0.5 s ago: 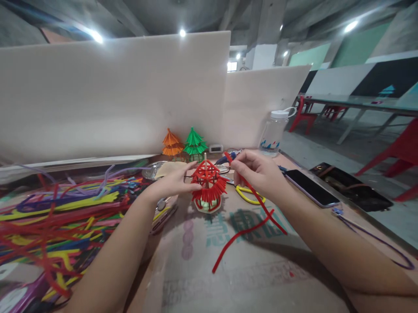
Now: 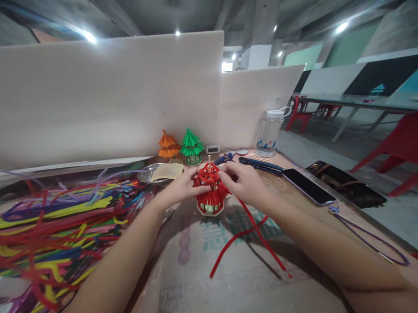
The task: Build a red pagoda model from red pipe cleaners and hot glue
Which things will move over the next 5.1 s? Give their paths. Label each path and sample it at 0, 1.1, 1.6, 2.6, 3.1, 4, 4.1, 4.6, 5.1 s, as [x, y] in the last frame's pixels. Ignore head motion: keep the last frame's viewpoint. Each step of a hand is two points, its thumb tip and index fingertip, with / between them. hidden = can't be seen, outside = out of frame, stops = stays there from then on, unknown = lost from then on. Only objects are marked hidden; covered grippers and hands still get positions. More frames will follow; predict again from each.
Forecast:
red pipe cleaner: [251, 219] [247, 221] [246, 222] [244, 218] [245, 221] [243, 222] [245, 223] [226, 218] [227, 215]
right hand: [220, 173]/[224, 181] [220, 173]/[223, 180] [219, 172]/[223, 180] [219, 173]/[222, 180] [220, 173]/[222, 180] [220, 173]/[224, 181] [219, 173]/[223, 181] [217, 180]/[224, 190] [213, 186]/[218, 193]

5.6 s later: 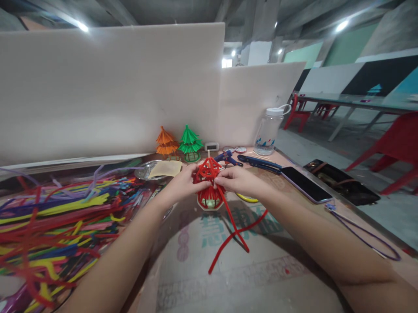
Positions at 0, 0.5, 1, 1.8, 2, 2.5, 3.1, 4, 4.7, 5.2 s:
red pipe cleaner pagoda: [210, 184] [210, 185] [210, 184] [210, 184] [209, 185] [205, 190] [205, 189] [205, 188] [201, 173] [194, 165]
red pipe cleaner: [228, 210] [228, 212] [222, 213] [222, 213] [220, 214] [215, 216] [214, 219] [214, 219] [205, 206] [197, 196]
scissors with yellow and red handles: [246, 197] [246, 197] [246, 197] [246, 197] [246, 197] [246, 197] [246, 197] [241, 187] [248, 185] [255, 183]
left hand: [211, 182]/[211, 168] [211, 183]/[209, 169] [211, 182]/[212, 170] [201, 162]/[199, 158] [207, 168]/[207, 162] [206, 166]/[205, 164] [202, 170]/[201, 160] [192, 211]/[197, 183] [199, 194]/[201, 188] [185, 184]/[187, 178]
right hand: [214, 180]/[216, 190] [213, 181]/[217, 191] [221, 169]/[231, 181] [222, 175]/[215, 160] [219, 180]/[213, 170] [215, 181]/[214, 183] [215, 181]/[213, 182] [246, 188]/[236, 175] unknown

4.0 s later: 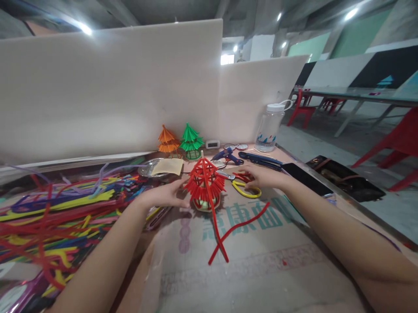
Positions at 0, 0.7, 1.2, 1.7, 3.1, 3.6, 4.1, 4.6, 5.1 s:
red pipe cleaner pagoda: [205, 184] [201, 170] [193, 162] [201, 169] [203, 174] [202, 176] [202, 177] [196, 176] [195, 176]
red pipe cleaner: [214, 214] [205, 202] [197, 192] [205, 198] [163, 258] [163, 258] [163, 258] [163, 258] [159, 261]
scissors with yellow and red handles: [240, 183] [245, 181] [250, 178] [239, 182] [240, 185] [237, 178] [234, 182] [233, 181] [227, 175]
left hand: [192, 206]/[197, 179] [199, 190]/[201, 184] [185, 180]/[187, 174] [189, 186]/[191, 183] [197, 190]/[200, 183] [194, 186]/[196, 184] [198, 192]/[200, 182] [188, 187]/[192, 180] [193, 195]/[195, 184]

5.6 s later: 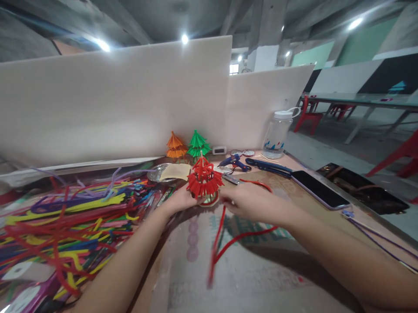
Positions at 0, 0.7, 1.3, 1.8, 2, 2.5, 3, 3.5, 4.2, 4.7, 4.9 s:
red pipe cleaner: [217, 242] [238, 220] stops
blue hot glue gun: [233, 162] [234, 161] [233, 160] [245, 145] [242, 155] [260, 139] [239, 164] stops
left hand: [206, 200]/[206, 185] [203, 195]/[204, 191] [203, 197]/[205, 194] [205, 196]/[207, 193] stops
right hand: [225, 203]/[222, 206] [241, 168]/[241, 158] [236, 165]/[236, 163] [235, 154]/[231, 153] [233, 162]/[236, 166] [247, 150]/[248, 154] [229, 173]/[236, 175] [229, 173]/[240, 176] stops

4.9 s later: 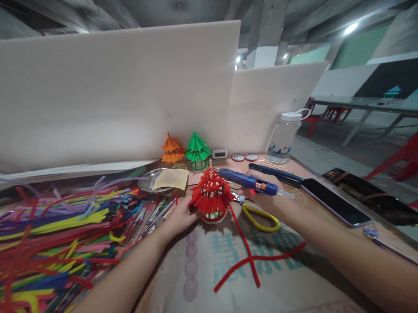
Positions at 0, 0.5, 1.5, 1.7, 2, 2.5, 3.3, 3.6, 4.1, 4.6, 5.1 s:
blue hot glue gun: [248, 181] [248, 181] [248, 179] [252, 178] [255, 174] [251, 181] [248, 182] [247, 183] [249, 182] [247, 184] [255, 158]
right hand: [236, 187]/[247, 191] [237, 187]/[248, 190] [236, 186]/[248, 189] [237, 186]/[246, 188] [247, 187]/[249, 185] [241, 194]/[249, 188] [239, 195]/[244, 182] [238, 196]/[244, 185] [238, 194]/[243, 183] [239, 197]/[244, 186] [246, 164]/[246, 165]

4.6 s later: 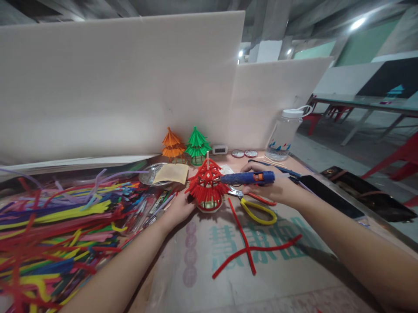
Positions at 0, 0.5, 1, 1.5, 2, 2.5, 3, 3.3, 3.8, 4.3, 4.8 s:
red pipe cleaner pagoda: [208, 185] [209, 189] [210, 190] [211, 190] [217, 200] [217, 200] [218, 200] [218, 200] [218, 205] [216, 201] [218, 199]
red pipe cleaner: [244, 235] [244, 235] [244, 235] [244, 235] [275, 210] [269, 200] [264, 233] [255, 237] [284, 258] [274, 244] [254, 238]
blue hot glue gun: [247, 178] [255, 153] [235, 162] [238, 163] stops
left hand: [203, 199]/[206, 193] [204, 203]/[207, 196] [204, 204]/[207, 196] [204, 205]/[207, 198] [195, 216]/[202, 199] [205, 168]/[202, 160] [221, 179]/[223, 184] [221, 178]/[221, 185] [232, 185]/[220, 190] [210, 177]/[204, 162] [219, 180]/[219, 173]
right hand: [238, 191]/[244, 181] [246, 159]/[246, 161] [231, 169]/[234, 166] [238, 193]/[246, 197] [255, 186]/[257, 190] [241, 166]/[240, 170] [228, 196]/[229, 203] [227, 195]/[230, 203] [229, 199]/[228, 200] [236, 188]/[238, 196] [229, 184]/[233, 194]

